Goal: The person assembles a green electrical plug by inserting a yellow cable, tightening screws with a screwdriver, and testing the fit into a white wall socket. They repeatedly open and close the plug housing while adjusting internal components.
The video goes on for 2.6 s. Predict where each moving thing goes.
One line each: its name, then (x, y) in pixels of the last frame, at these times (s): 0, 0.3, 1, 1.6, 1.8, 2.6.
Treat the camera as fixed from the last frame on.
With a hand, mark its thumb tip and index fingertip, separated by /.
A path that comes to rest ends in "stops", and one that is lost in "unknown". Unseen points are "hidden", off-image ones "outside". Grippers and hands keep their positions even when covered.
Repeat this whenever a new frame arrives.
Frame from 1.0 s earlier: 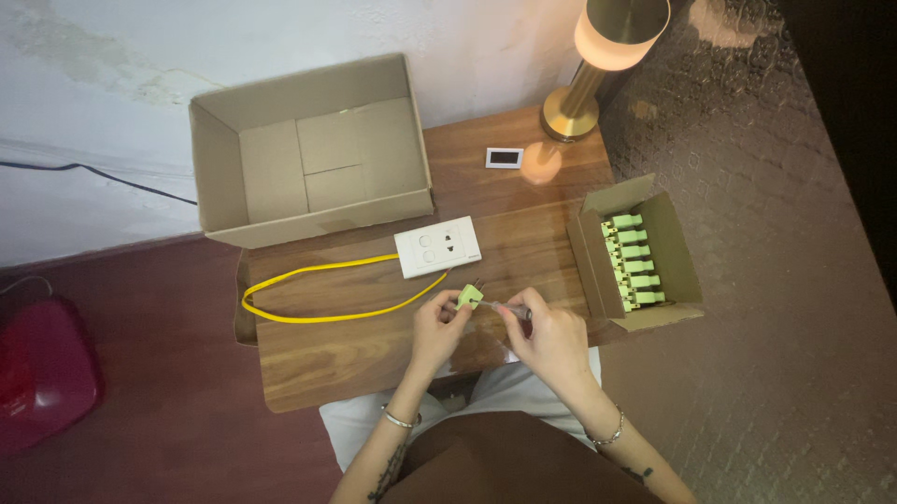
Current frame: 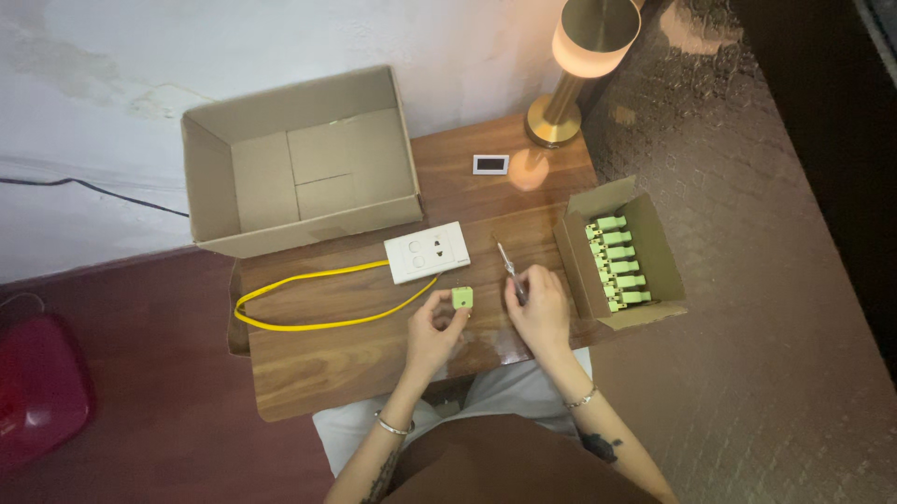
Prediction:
green electrical plug: (462, 298) (472, 302) (606, 201) (615, 222) stops
left hand: (467, 311)/(461, 297) (470, 304)/(470, 300) (604, 207)/(604, 194) (599, 211)/(596, 216) (600, 211)/(601, 220) (589, 220)/(587, 227)
right hand: (512, 285)/(521, 286) (505, 286)/(515, 282) (591, 260)/(578, 254) (612, 272)/(595, 253) (616, 271)/(605, 259) (604, 255)/(596, 247)

